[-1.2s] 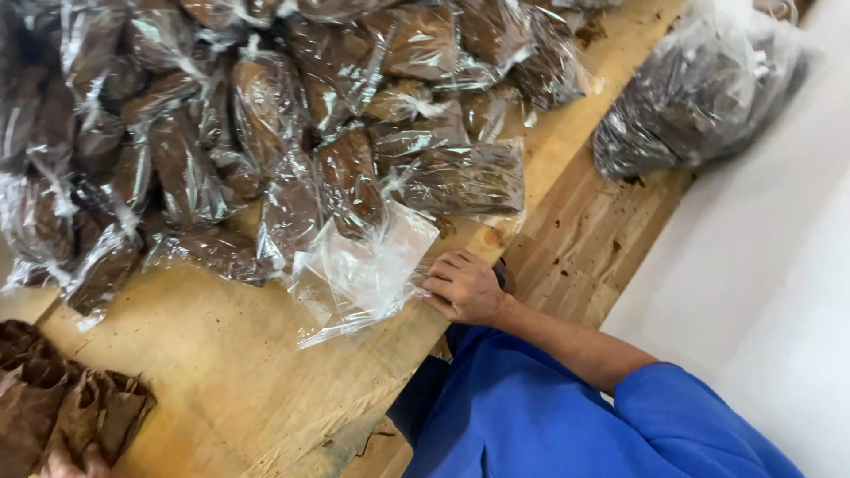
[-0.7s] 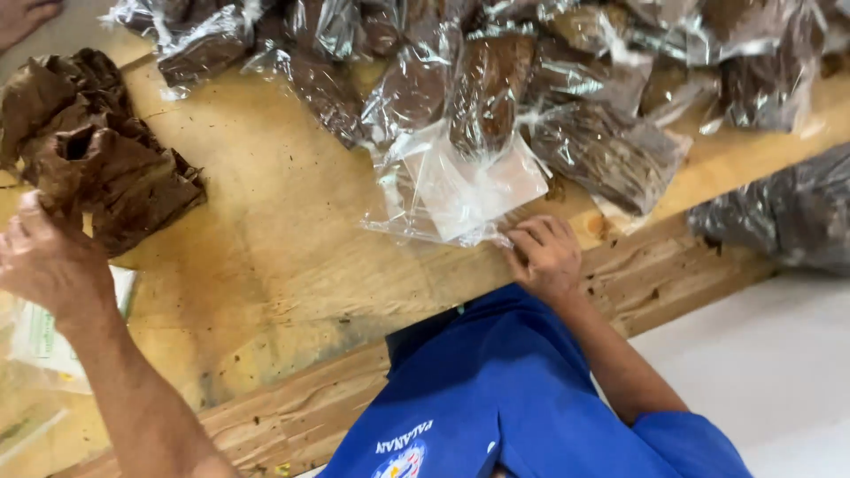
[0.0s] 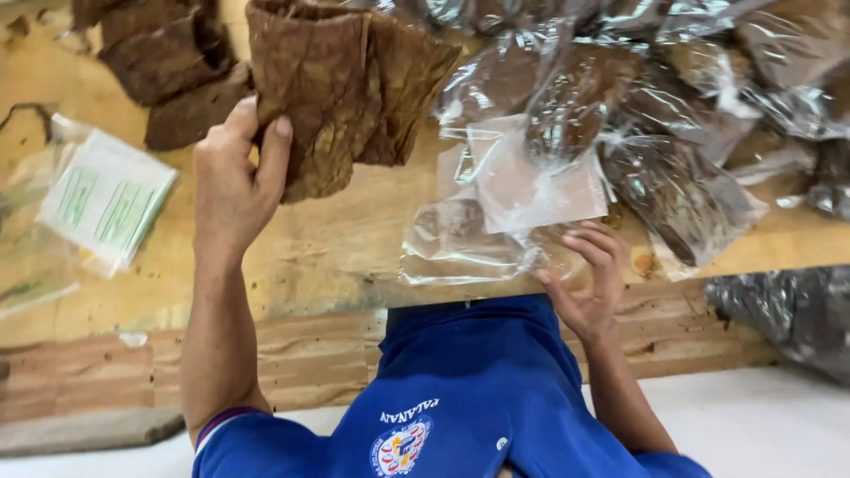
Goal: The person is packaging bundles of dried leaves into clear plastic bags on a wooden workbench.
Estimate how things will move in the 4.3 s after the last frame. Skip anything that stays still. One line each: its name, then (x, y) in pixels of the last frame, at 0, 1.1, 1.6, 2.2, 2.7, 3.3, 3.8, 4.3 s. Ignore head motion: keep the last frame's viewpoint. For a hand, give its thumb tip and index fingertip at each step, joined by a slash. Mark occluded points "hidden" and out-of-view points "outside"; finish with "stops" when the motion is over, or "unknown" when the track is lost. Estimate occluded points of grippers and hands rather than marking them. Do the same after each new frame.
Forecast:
folded bundle of dried brown leaves: (339, 93) (593, 44) (508, 68) (544, 207) (522, 190) (527, 195) (437, 282) (428, 291)
empty clear plastic bag: (475, 246) (511, 133) (511, 133) (511, 133) (511, 133) (511, 133) (511, 133) (437, 119)
left hand: (282, 121)/(276, 126) outside (489, 98)/(482, 78) (521, 219)/(514, 196) (500, 191)/(492, 185) (497, 200)/(490, 179) (420, 308)/(402, 288) (421, 321)/(404, 308)
right hand: (536, 271)/(566, 236) (637, 21)/(616, 13) outside outside outside outside (637, 117)/(629, 112) (540, 176)/(512, 131)

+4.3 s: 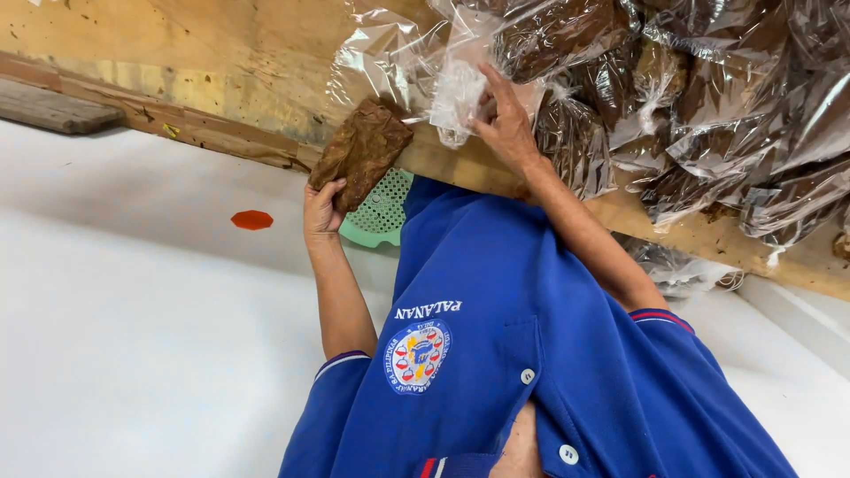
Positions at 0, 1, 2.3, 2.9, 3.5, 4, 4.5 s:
folded bundle of dried brown leaves: (360, 154) (399, 143) (401, 134) (430, 91) (429, 81) stops
empty clear plastic bag: (402, 69) (444, 6) outside stops
left hand: (345, 179)/(335, 162) (388, 161)/(385, 143) (401, 159)/(390, 133) (435, 127)/(384, 86) outside (570, 191)/(583, 153) (477, 150)/(491, 107)
right hand: (481, 114)/(477, 68) (491, 53)/(503, 20) unknown

